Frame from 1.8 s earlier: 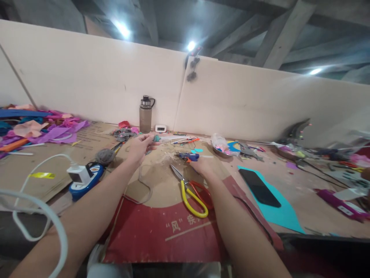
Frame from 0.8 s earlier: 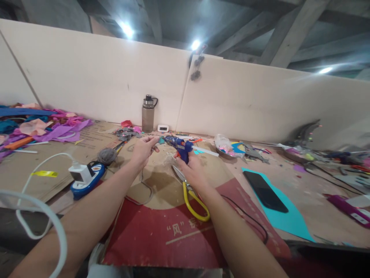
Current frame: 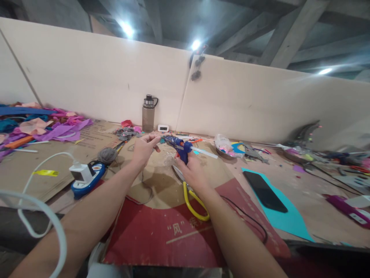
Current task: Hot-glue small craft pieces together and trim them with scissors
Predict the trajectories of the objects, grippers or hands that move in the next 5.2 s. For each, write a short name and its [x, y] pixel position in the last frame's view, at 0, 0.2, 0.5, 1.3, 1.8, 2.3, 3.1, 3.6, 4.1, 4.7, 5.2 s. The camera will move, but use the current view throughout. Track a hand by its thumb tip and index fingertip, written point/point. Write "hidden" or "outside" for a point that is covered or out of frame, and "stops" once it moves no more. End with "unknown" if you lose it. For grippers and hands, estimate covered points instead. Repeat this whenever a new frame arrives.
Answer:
blue hot glue gun: [182, 147] [182, 147] [184, 145] [185, 145] [185, 144] [188, 143] [199, 162] stops
small teal craft piece with grey yarn: [162, 140] [163, 140] [161, 139] [162, 140] [162, 140] [160, 139] [166, 141] [168, 142] [169, 143] [171, 144] [170, 147]
left hand: [161, 136]/[161, 140] [161, 137]/[161, 139] [160, 136]/[159, 138] [161, 136]/[160, 139] [161, 136]/[160, 139] [159, 135]/[157, 137] [164, 140]/[165, 140] [168, 139]/[167, 141] [169, 140]/[168, 141] [171, 143]/[171, 142] [172, 143]/[171, 146]
right hand: [178, 157]/[176, 154] [178, 157]/[177, 154] [179, 157]/[178, 155] [180, 157]/[178, 154] [180, 157]/[179, 154] [183, 155]/[183, 152] [168, 145]/[174, 142] [172, 142]/[172, 144] [173, 142]/[174, 145] [174, 142]/[174, 141] [173, 144]/[173, 145]

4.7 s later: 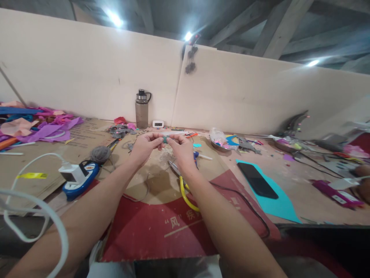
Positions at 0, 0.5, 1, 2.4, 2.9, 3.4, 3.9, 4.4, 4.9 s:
small teal craft piece with grey yarn: [165, 140] [164, 142] [163, 142] [140, 133] [136, 131] [164, 143] [166, 146] [166, 148] [159, 145]
left hand: [165, 138]/[165, 138] [166, 139]/[166, 141] [165, 138]/[163, 141] [140, 130]/[138, 131] [135, 129]/[133, 131] [163, 140]/[162, 141] [166, 146]/[166, 146] [166, 145]/[165, 148] [161, 142]/[158, 146]
right hand: [168, 138]/[169, 136] [168, 140]/[167, 141] [167, 141]/[166, 142] [165, 144]/[164, 149] [151, 169]/[149, 174] [169, 147]/[167, 144] [172, 148]/[169, 149] [172, 150]/[170, 149] [183, 167]/[180, 169]

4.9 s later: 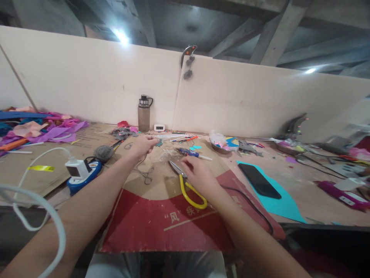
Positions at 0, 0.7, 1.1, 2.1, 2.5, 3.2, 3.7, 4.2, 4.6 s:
scissors with yellow and red handles: [185, 183] [187, 153] [182, 160] stops
small teal craft piece with grey yarn: [160, 143] [155, 137] stops
left hand: [162, 140]/[159, 144] [156, 135]/[155, 138] [156, 134]/[152, 138] [158, 136]/[155, 138] [158, 136]/[155, 138] [157, 136]/[154, 138] stops
right hand: [183, 163]/[180, 166] [184, 159]/[185, 157] [181, 165]/[178, 156] [186, 163]/[179, 153] [185, 163]/[179, 153] [186, 163]/[178, 153] [187, 164]/[179, 154] stops

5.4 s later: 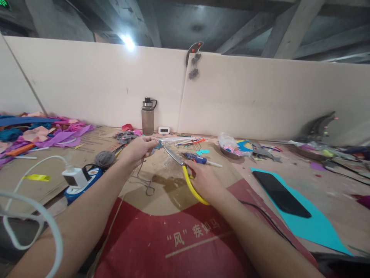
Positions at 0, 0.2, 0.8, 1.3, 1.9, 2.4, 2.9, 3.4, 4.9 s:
blue hot glue gun: [198, 159] [198, 159] [198, 159] [198, 159] [198, 159] [198, 159] [198, 159] [198, 159] [201, 148]
scissors with yellow and red handles: [186, 169] [185, 169] [185, 169] [185, 169] [188, 168] [180, 200] [182, 206] stops
small teal craft piece with grey yarn: [159, 144] [160, 145] [160, 146] [159, 145] [156, 143] [151, 138] [162, 143] [154, 140] [152, 136]
left hand: [161, 142]/[157, 146] [161, 143]/[158, 146] [161, 144]/[158, 146] [161, 143]/[158, 146] [157, 140]/[156, 144] [152, 135]/[151, 136] [160, 143]/[161, 142] [153, 135]/[153, 136] [152, 134]/[152, 135]
right hand: [188, 172]/[182, 165] [189, 173]/[182, 165] [189, 173]/[182, 166] [190, 173]/[183, 166] [188, 171]/[183, 163] [186, 204]/[177, 188] [161, 147]/[166, 142] [160, 147]/[163, 151] [198, 159]/[198, 155]

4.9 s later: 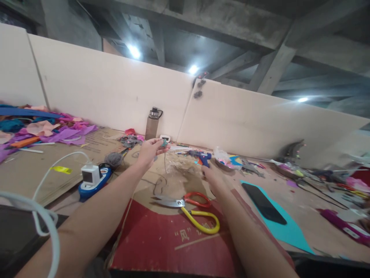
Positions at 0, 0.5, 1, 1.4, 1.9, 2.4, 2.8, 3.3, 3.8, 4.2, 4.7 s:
blue hot glue gun: [203, 158] [193, 150] [192, 152] [191, 153] [191, 153] [191, 153] [192, 154] [191, 154] [191, 154] [194, 154] [197, 160]
small teal craft piece with grey yarn: [164, 143] [166, 145] [170, 145] [171, 146] [171, 146] [171, 146] [170, 145] [171, 147] [170, 146] stops
left hand: [165, 141]/[164, 142] [166, 142]/[164, 143] [170, 143]/[169, 143] [171, 145]/[170, 145] [172, 145]/[170, 145] [172, 144]/[170, 145] [172, 144]/[170, 144] [173, 145]/[170, 145] [172, 144]/[170, 145] [170, 143]/[167, 143] [170, 142]/[168, 143]
right hand: [201, 167]/[200, 163] [188, 158]/[187, 157] [188, 161]/[187, 160] [187, 162]/[187, 156] [187, 162]/[186, 156] [188, 162]/[187, 156] [187, 162]/[187, 157] [187, 163]/[186, 155] [188, 162]/[187, 156] [191, 162]/[190, 158] unknown

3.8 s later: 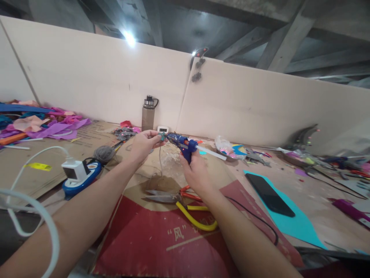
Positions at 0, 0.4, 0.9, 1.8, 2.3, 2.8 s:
blue hot glue gun: [185, 144] [188, 144] [193, 151] [200, 163] stops

